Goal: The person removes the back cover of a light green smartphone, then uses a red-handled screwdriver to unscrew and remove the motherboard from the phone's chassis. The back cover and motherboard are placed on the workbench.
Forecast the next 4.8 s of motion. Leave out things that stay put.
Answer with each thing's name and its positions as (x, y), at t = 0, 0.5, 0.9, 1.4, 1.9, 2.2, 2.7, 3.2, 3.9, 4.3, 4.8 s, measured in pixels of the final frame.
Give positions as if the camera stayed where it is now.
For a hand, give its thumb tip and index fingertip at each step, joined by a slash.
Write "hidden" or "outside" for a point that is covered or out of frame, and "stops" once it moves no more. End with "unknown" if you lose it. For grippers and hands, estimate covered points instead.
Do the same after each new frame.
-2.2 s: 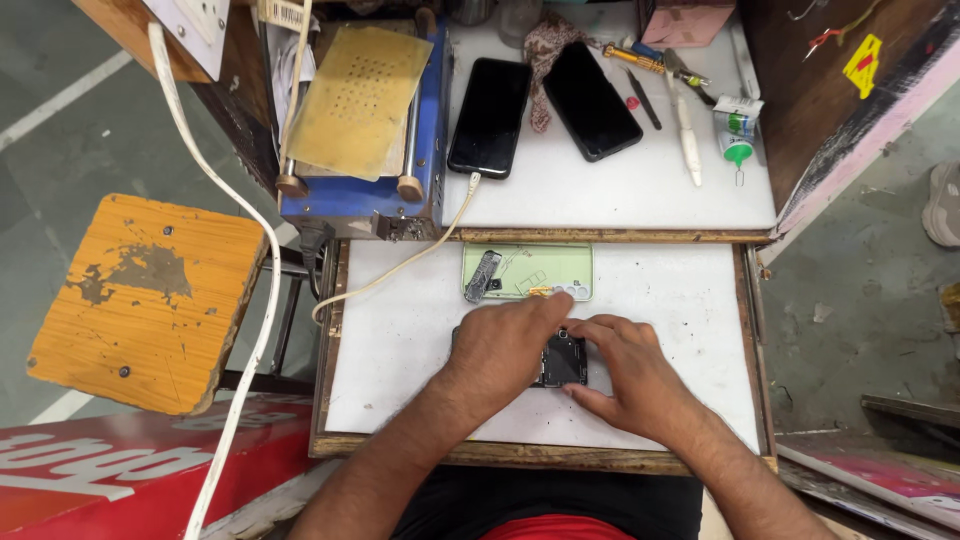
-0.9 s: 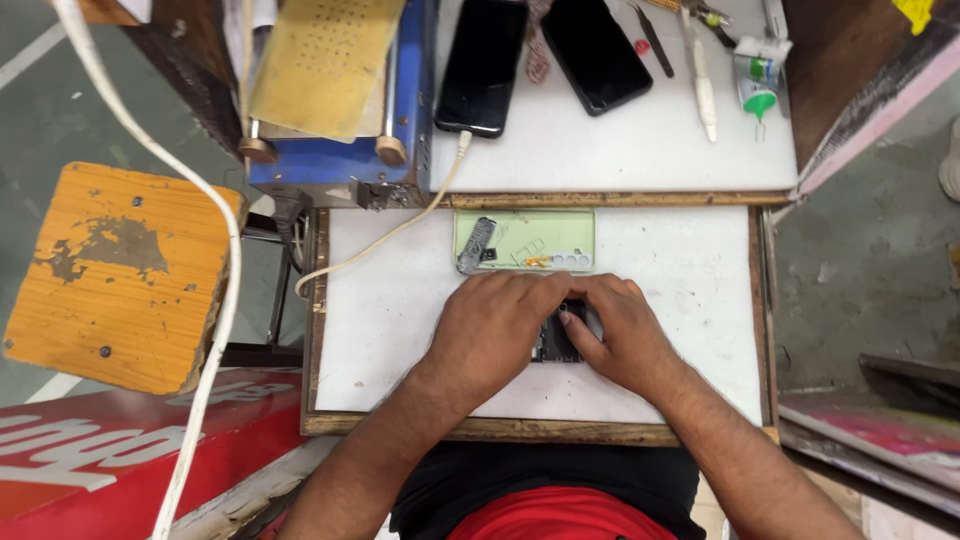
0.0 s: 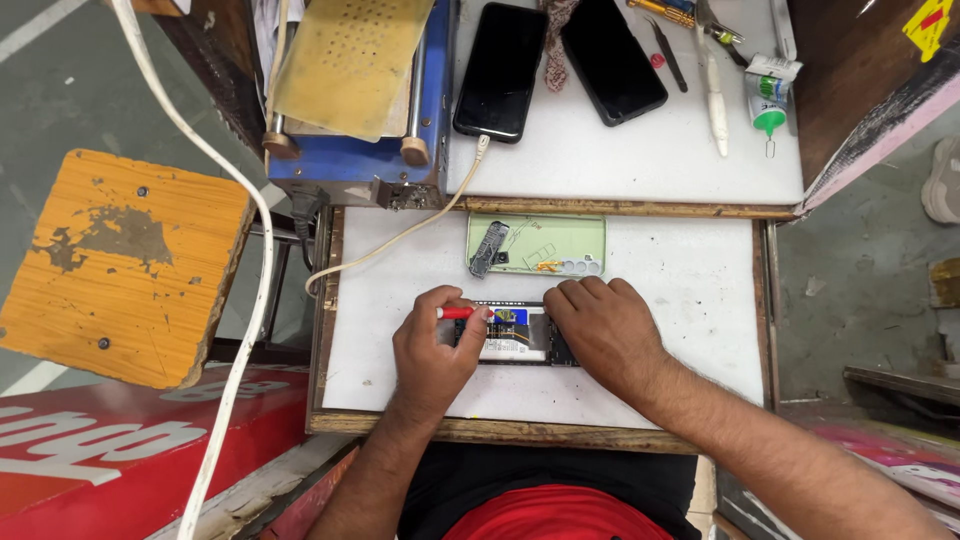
red-handled screwdriver: (471, 314) (469, 311) (489, 314) (514, 326) hidden hidden hidden hidden hidden hidden (516, 325)
left hand: (483, 310)/(457, 290) (481, 310)/(455, 290) (501, 314)/(477, 290) (526, 332)/(510, 294) (541, 348)/(555, 323) (565, 355)/(588, 329) (559, 338)/(572, 315) (553, 339)/(563, 320) (570, 339)/(567, 315) (566, 327)/(545, 299) (536, 327)/(512, 298)
right hand: (570, 317)/(564, 307) (566, 312)/(565, 304) (545, 231)/(551, 223) (599, 284)/(577, 265) (580, 349)/(576, 315) (566, 373)/(569, 315) (567, 371)/(570, 321) (567, 370)/(569, 328) (569, 353)/(572, 335) (560, 344)/(567, 329) (557, 339)/(558, 328)

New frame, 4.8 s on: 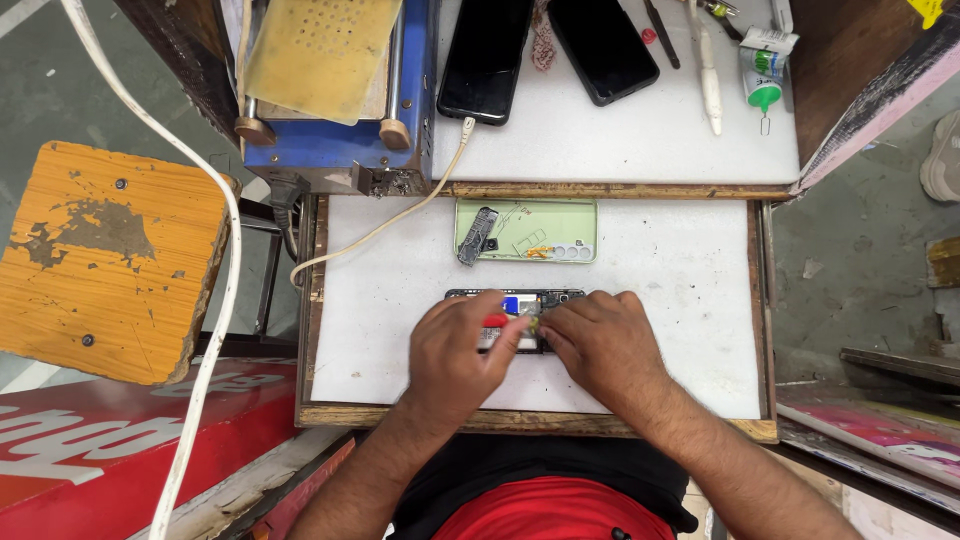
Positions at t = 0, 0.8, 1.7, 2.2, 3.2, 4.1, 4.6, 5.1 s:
red-handled screwdriver: (502, 321) (517, 341) (516, 330) hidden hidden hidden hidden (516, 340)
left hand: (523, 322)/(497, 294) (534, 349)/(518, 319) (536, 334)/(515, 301) (548, 355)/(549, 348) (556, 351)/(565, 324) (550, 347)/(566, 328) (539, 347)/(551, 325) (539, 339)/(518, 321)
right hand: (547, 333)/(548, 322) (560, 307)/(550, 280) (548, 354)/(557, 311) (551, 354)/(558, 309) (554, 354)/(553, 314) (562, 356)/(553, 324) (558, 354)/(551, 323) (555, 347)/(549, 327)

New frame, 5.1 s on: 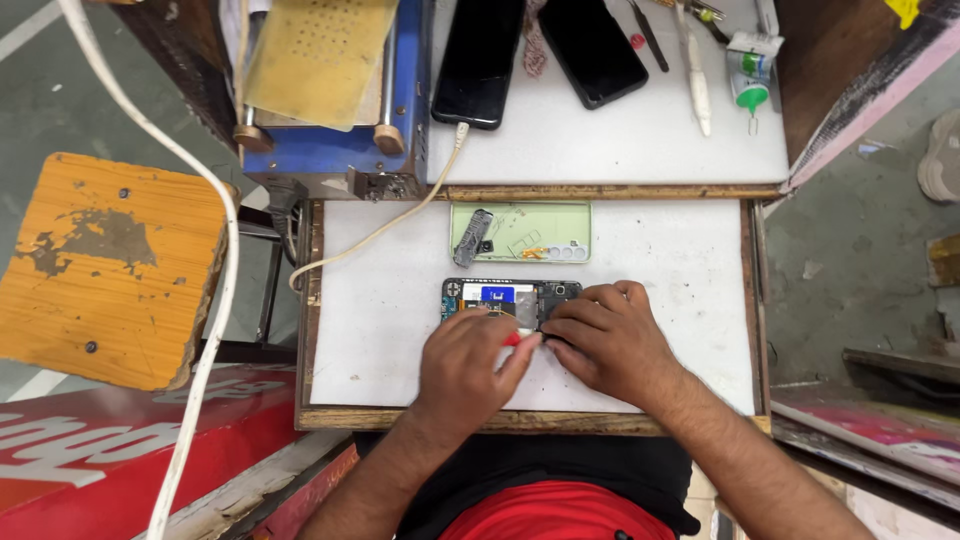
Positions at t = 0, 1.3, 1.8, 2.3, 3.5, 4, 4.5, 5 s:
red-handled screwdriver: (516, 339) (454, 332) (452, 332) (452, 333) (476, 328) (558, 276) (556, 269) (555, 268)
left hand: (539, 338)/(517, 321) (468, 328)/(436, 314) (467, 327)/(435, 315) (467, 328)/(436, 316) (490, 331)/(456, 294) (575, 284)/(568, 234) (574, 278)/(565, 233) (573, 273)/(559, 231)
right hand: (555, 347)/(549, 326) (548, 345)/(547, 328) (549, 344)/(546, 324) (552, 340)/(549, 322) (588, 295)/(580, 257) (572, 355)/(591, 269) (573, 352)/(600, 266) (572, 352)/(600, 267)

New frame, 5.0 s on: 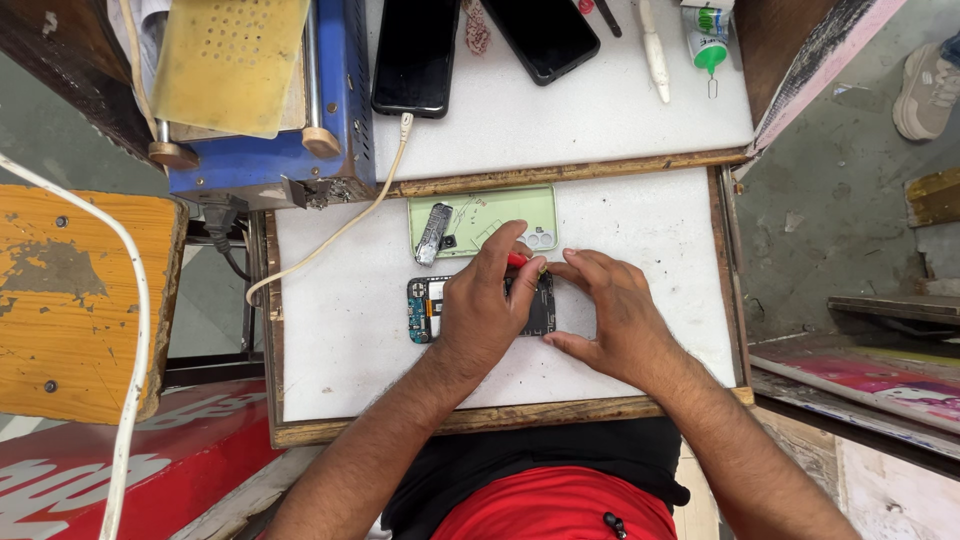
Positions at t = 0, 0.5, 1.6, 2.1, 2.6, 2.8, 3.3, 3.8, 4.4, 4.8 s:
red-handled screwdriver: (521, 262) (543, 260) hidden hidden hidden hidden hidden (528, 259) (449, 291) (449, 292)
left hand: (541, 265)/(520, 224) (560, 266)/(551, 228) (566, 267)/(578, 236) (573, 276)/(604, 233) (564, 263)/(574, 223) (567, 270)/(559, 238) (559, 262)/(575, 239) (551, 261)/(526, 219) (469, 289)/(430, 258) (471, 291)/(432, 259)
right hand: (550, 344)/(567, 256) (552, 345)/(573, 253) (553, 343)/(566, 267) (550, 342)/(566, 270) (552, 343)/(565, 272) (553, 342)/(566, 275) (552, 344)/(563, 272) (568, 307)/(567, 264) (557, 283)/(565, 272) (556, 293)/(567, 269)

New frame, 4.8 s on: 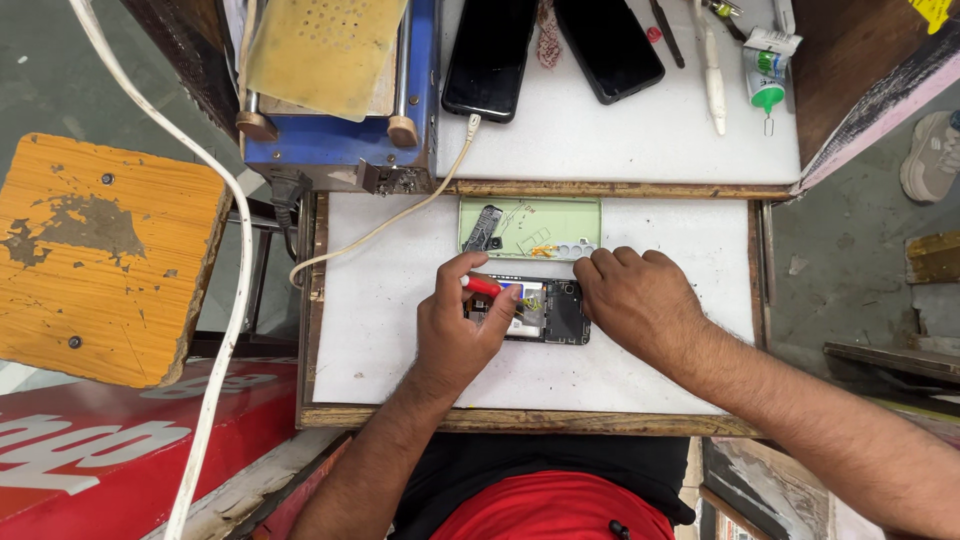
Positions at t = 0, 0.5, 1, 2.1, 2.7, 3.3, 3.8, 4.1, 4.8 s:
red-handled screwdriver: (495, 291) (502, 293) (522, 306) (568, 325) (610, 343) (615, 334) (619, 342) (612, 338) hidden
left hand: (515, 292)/(483, 257) (521, 295)/(492, 259) (535, 313)/(513, 266) (583, 332)/(571, 295) (618, 356)/(637, 341) (621, 348)/(637, 332) (623, 348)/(639, 330) (614, 342)/(632, 322) (601, 336)/(621, 310)
right hand: (589, 303)/(603, 281) (557, 212)/(562, 197) (587, 369)/(586, 274) (577, 345)/(585, 287) (575, 346)/(591, 277) (576, 345)/(596, 275) (584, 336)/(599, 275) (583, 341)/(598, 278) (582, 344)/(601, 280)

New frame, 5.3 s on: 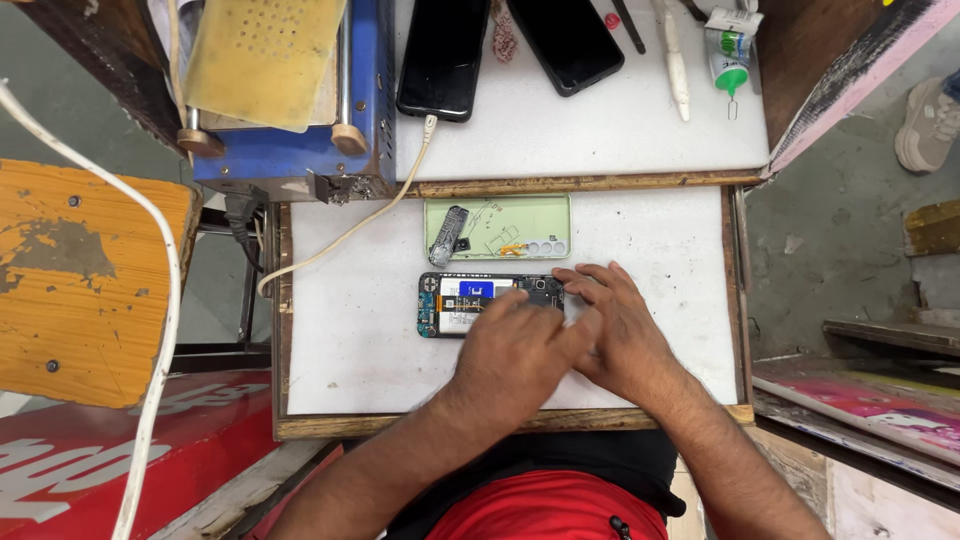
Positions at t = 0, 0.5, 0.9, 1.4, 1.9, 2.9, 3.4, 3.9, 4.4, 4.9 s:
opened smartphone chassis: (490, 306) (490, 306) (490, 306) (490, 306) (489, 309) (490, 310) (490, 311) (491, 309) (494, 310) (511, 266)
left hand: (584, 345)/(587, 319) (573, 350)/(595, 329) (575, 340)/(577, 301) (515, 312)/(496, 267) (510, 357)/(491, 272) (508, 357)/(498, 277) (509, 356)/(499, 276) (508, 355)/(496, 275) (512, 355)/(501, 273) (505, 309)/(497, 280)
right hand: (557, 350)/(568, 284) (558, 350)/(568, 287) (555, 348)/(567, 286) (552, 352)/(563, 291) (549, 354)/(561, 292) (556, 354)/(566, 300) (553, 351)/(564, 304) (553, 350)/(548, 301) (559, 352)/(570, 302) (557, 242)/(564, 186)

